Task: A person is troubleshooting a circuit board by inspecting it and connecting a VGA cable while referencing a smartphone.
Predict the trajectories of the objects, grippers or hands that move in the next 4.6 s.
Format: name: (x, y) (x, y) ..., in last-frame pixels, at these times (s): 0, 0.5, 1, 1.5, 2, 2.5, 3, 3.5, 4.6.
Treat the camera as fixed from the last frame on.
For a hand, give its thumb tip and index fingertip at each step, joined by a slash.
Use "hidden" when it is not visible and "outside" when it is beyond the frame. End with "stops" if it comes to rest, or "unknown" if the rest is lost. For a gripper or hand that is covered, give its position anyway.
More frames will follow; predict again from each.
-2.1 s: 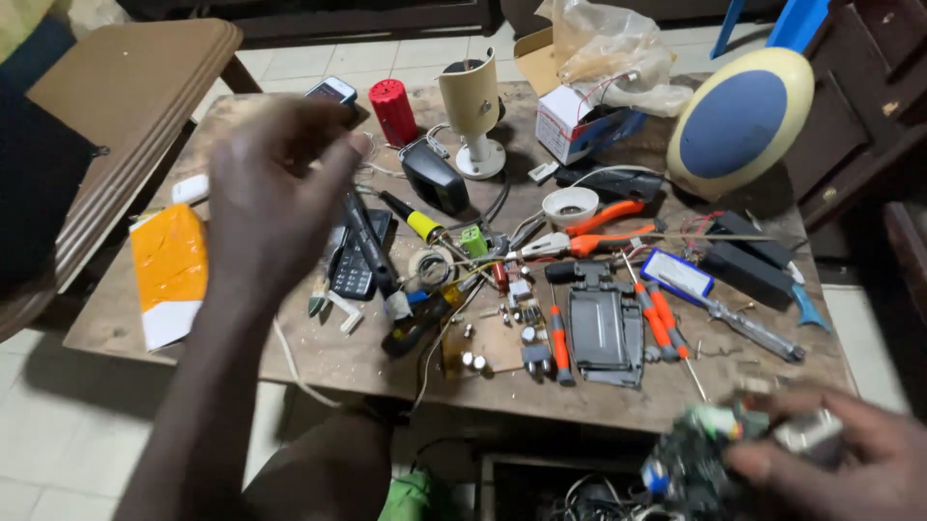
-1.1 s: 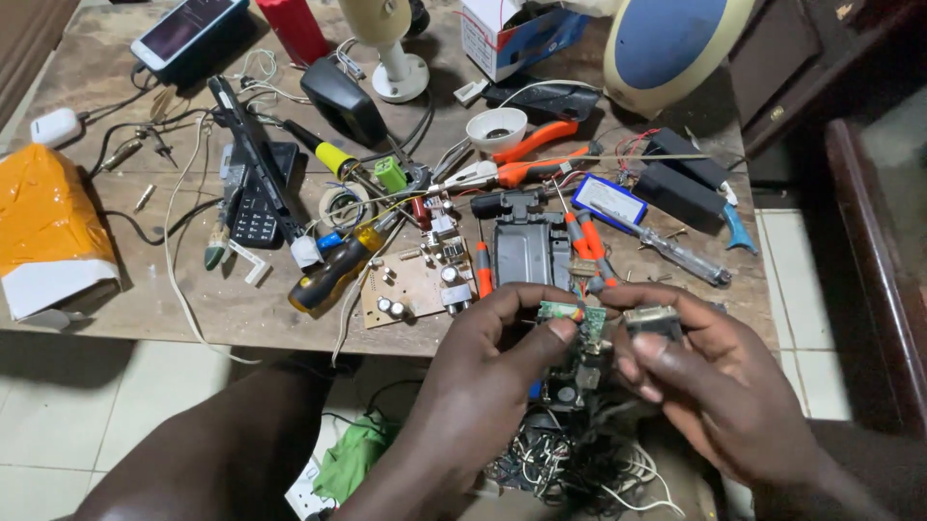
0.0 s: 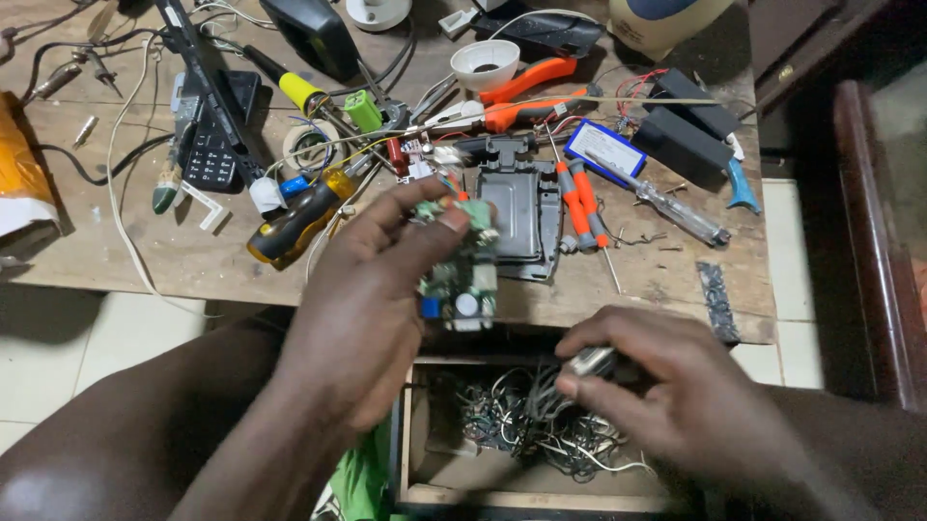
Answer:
green circuit board with VGA ports: (459, 265) (355, 204) (411, 231) (451, 260) (466, 257) (528, 261) (673, 231) (719, 219) (821, 174)
VGA cable with dark plug: (591, 365) (547, 393) hidden hidden hidden hidden hidden hidden hidden
grey plastic casing half: (514, 207) (514, 207) (514, 207) (514, 207) (514, 207) (514, 207) (514, 207) (514, 207) (413, 180)
left hand: (453, 230)/(461, 193) (327, 181)/(321, 127) (400, 218)/(387, 162) (425, 227)/(447, 192) (450, 257)/(446, 186) (511, 278)/(514, 204) (394, 204)/(390, 186) (477, 246)/(464, 222) (409, 177)/(411, 153)
right hand: (570, 387)/(570, 366) (550, 460)/(550, 452) (594, 268)/(591, 238) (596, 262)/(600, 244) (594, 267)/(593, 254) (566, 294)/(557, 236) (693, 253)/(696, 222) (750, 234)/(742, 213) (855, 197)/(843, 171)

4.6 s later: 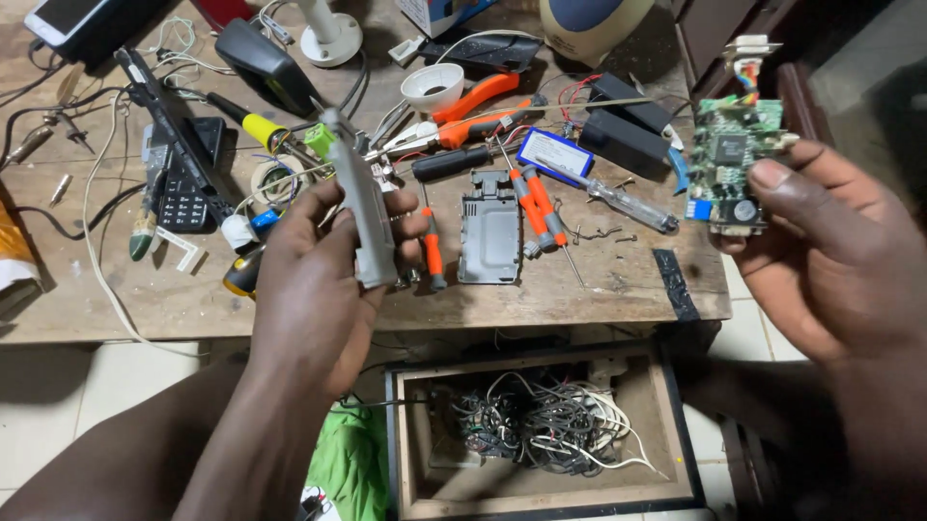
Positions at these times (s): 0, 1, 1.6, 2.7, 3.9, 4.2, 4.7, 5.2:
green circuit board with VGA ports: (736, 162) (568, 251) (562, 255) (624, 226) (556, 331) (557, 330) (556, 316) (574, 298)
grey plastic casing half: (362, 203) (496, 250) (471, 218) (485, 238) (520, 327) (515, 335) (496, 282) (516, 308)
left hand: (363, 201)/(366, 178) (471, 250)/(491, 207) (437, 221)/(451, 170) (451, 269)/(433, 161) (494, 310)/(484, 202) (506, 333)/(497, 209) (520, 321)/(500, 187) (515, 312)/(507, 191)
right hand: (767, 180)/(754, 158) (602, 281)/(594, 210) (597, 278)/(591, 221) (610, 281)/(630, 181) (544, 385)/(566, 298) (547, 395)/(574, 285) (536, 370)/(571, 265) (555, 360)/(594, 250)

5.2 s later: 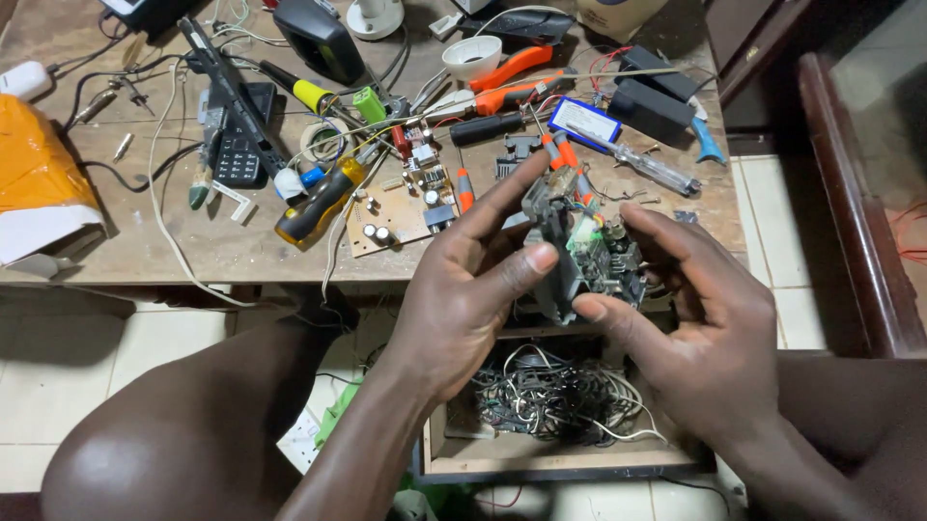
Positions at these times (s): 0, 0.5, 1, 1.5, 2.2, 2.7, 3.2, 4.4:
green circuit board with VGA ports: (605, 258) (598, 267) (578, 278) (566, 279) (565, 292) (567, 297) (567, 284) (608, 263)
grey plastic casing half: (553, 260) (551, 256) (557, 283) (552, 283) (552, 291) (556, 298) (555, 286) (594, 265)
left hand: (553, 262)/(548, 157) (554, 270)/(555, 171) (532, 237)/(542, 180) (519, 243)/(529, 193) (524, 248)/(531, 204) (522, 253)/(524, 206) (529, 258)/(522, 207) (584, 291)/(600, 238)
right hand: (585, 315)/(626, 214) (577, 320)/(611, 219) (551, 321)/(599, 233) (546, 325)/(585, 245) (547, 344)/(580, 261) (545, 346)/(582, 262) (552, 335)/(582, 247) (614, 302)/(623, 239)

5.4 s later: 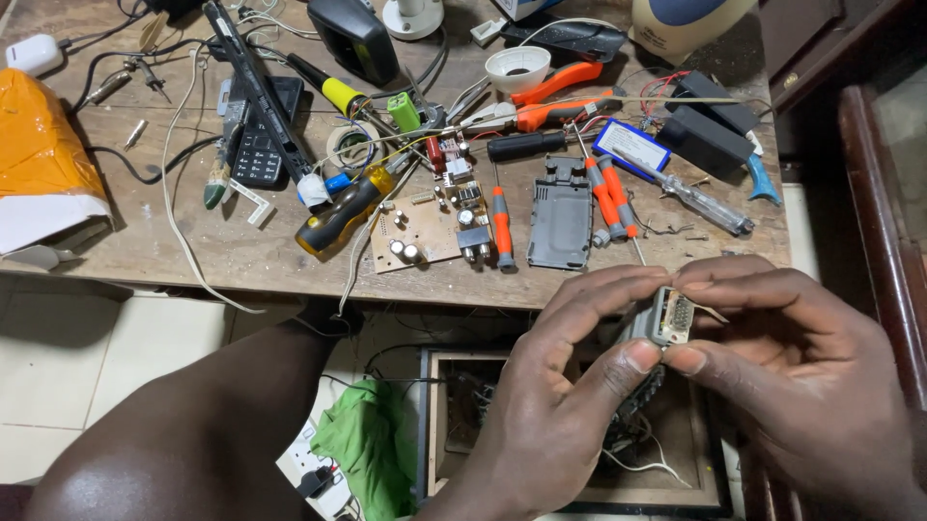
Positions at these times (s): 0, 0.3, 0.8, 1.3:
green circuit board with VGA ports: (659, 347) (637, 381) (612, 411) (620, 423)
grey plastic casing half: (642, 327) (620, 381) (635, 411) (647, 424)
left hand: (650, 352)/(664, 290) (625, 336)/(652, 294) (601, 320)/(654, 336) (613, 341)/(672, 359)
right hand: (690, 365)/(695, 301) (667, 352)/(672, 306) (664, 319)/(632, 321) (666, 319)/(656, 324)

